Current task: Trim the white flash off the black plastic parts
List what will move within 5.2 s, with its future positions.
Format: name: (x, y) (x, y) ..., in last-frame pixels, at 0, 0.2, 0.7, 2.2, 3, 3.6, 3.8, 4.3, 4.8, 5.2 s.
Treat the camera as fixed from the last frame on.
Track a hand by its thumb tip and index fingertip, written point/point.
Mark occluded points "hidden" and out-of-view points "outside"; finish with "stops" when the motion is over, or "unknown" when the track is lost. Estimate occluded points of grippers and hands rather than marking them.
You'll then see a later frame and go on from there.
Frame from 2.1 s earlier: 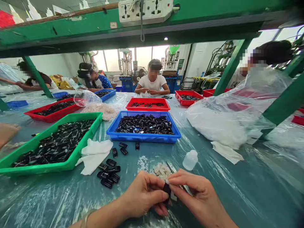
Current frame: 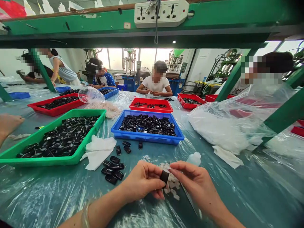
black plastic shell: (164, 178) (167, 183) (167, 185) (166, 183) (164, 181) (165, 178) (165, 179) (164, 179) (164, 178) (143, 149)
small white plastic insert: (167, 170) (169, 176) (169, 178) (168, 176) (166, 175) (167, 171) (166, 171) (165, 168) (165, 166) (143, 143)
left hand: (170, 185)/(171, 184) (173, 191)/(173, 190) (172, 195)/(172, 195) (167, 190)/(170, 189) (166, 188)/(168, 190) (170, 187)/(170, 186) (170, 187)/(168, 188) (171, 180)/(171, 184) (161, 165)/(171, 181) (148, 148)/(147, 152)
right hand: (171, 167)/(168, 170) (172, 172)/(170, 175) (168, 170)/(166, 172) (170, 175)/(165, 175) (169, 177)/(162, 175) (170, 177)/(165, 168) (170, 178)/(165, 173) (172, 175)/(163, 166) stops

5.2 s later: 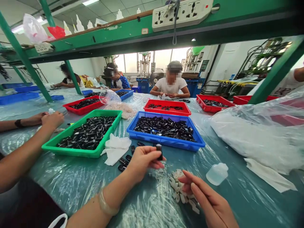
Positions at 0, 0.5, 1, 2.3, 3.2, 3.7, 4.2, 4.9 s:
black plastic shell: (133, 166) (133, 166) (133, 167) (171, 189) (178, 182) (178, 184) (178, 184) (174, 178)
left hand: (164, 151)/(162, 156) (104, 121)/(106, 120) (135, 165)/(136, 163) (179, 201)/(178, 192) (181, 175)/(178, 188) (182, 176)/(177, 188) (183, 177)/(178, 189) (179, 170)/(176, 182)
right hand: (191, 185)/(182, 172) (187, 185)/(180, 171) (188, 185)/(179, 172) (177, 196)/(170, 194) (179, 193)/(175, 193) (178, 194)/(174, 192) (177, 195)/(175, 198) (203, 177)/(199, 170)

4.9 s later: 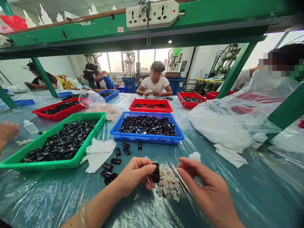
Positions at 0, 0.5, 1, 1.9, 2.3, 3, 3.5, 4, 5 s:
black plastic shell: (156, 173) (156, 174) (160, 179) (166, 191) stops
small translucent squeeze bottle: (194, 158) (193, 162) (194, 158) (183, 178) (180, 178) (177, 182) (178, 184) stops
left hand: (158, 165)/(157, 177) (160, 166)/(158, 177) (165, 182)/(164, 180) (169, 201)/(171, 199) (169, 201)/(170, 200) (169, 200)/(170, 201) (168, 201)/(170, 201) (168, 202)/(171, 203) (170, 203)/(170, 205)
right hand: (178, 168)/(177, 162) (190, 170)/(188, 151) (184, 160)/(183, 154) (188, 172)/(176, 166) (191, 171)/(174, 167) (188, 173)/(173, 169) (186, 176)/(172, 171) (187, 178)/(172, 172) (187, 173)/(174, 172)

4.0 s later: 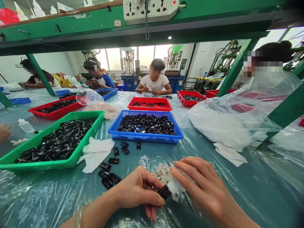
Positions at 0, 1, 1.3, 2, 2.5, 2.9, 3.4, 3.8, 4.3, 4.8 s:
black plastic shell: (164, 193) (165, 194) (165, 195) (164, 191) (164, 192) (165, 194) (165, 191) (165, 194) (123, 137) (106, 128)
small translucent squeeze bottle: (176, 184) (177, 185) (178, 186) (175, 182) (177, 183) (176, 183) (177, 185) (176, 183) (190, 155) (191, 156)
left hand: (167, 204)/(169, 205) (168, 205)/(169, 207) (168, 206)/(168, 207) (168, 202)/(166, 202) (168, 203)/(167, 204) (169, 204)/(168, 208) (168, 201)/(168, 202) (170, 204)/(166, 208) (130, 141)/(128, 136) (112, 131)/(110, 131)
right hand: (186, 179)/(171, 172) (187, 173)/(172, 172) (187, 175)/(173, 174) (186, 178)/(171, 170) (186, 173)/(171, 172) (185, 173)/(171, 171) (186, 174)/(173, 171) (188, 172)/(172, 171) (183, 156)/(184, 151) (183, 156)/(185, 154)

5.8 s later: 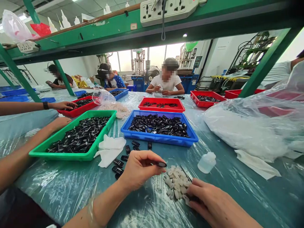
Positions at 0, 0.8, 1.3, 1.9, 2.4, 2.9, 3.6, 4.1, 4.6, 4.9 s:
black plastic shell: (160, 164) (163, 161) (176, 184) (178, 189) (176, 187) (156, 154) (156, 155) (179, 192) stops
small white plastic insert: hidden hidden (186, 185) (182, 184) (168, 164) (157, 148) (156, 149) hidden hidden hidden
left hand: (167, 170)/(166, 164) (172, 171)/(166, 164) (185, 197)/(181, 188) (185, 202)/(180, 193) (184, 201)/(177, 193) (167, 161)/(160, 159) (163, 160)/(159, 159) (183, 202)/(181, 197) (184, 203)/(181, 197) (186, 203)/(182, 197)

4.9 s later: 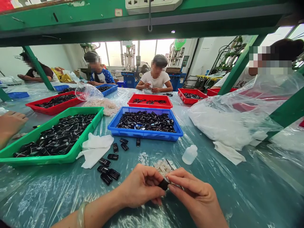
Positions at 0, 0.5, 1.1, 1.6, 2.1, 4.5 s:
left hand: (169, 195)/(166, 190) (168, 194)/(167, 190) (168, 193)/(167, 191) (167, 191)/(166, 190) (168, 192)/(165, 188) (122, 149)/(130, 147)
right hand: (169, 185)/(164, 176) (169, 184)/(163, 175) (168, 184)/(162, 177) (169, 184)/(164, 177) (169, 184)/(164, 179) (165, 187)/(163, 165)

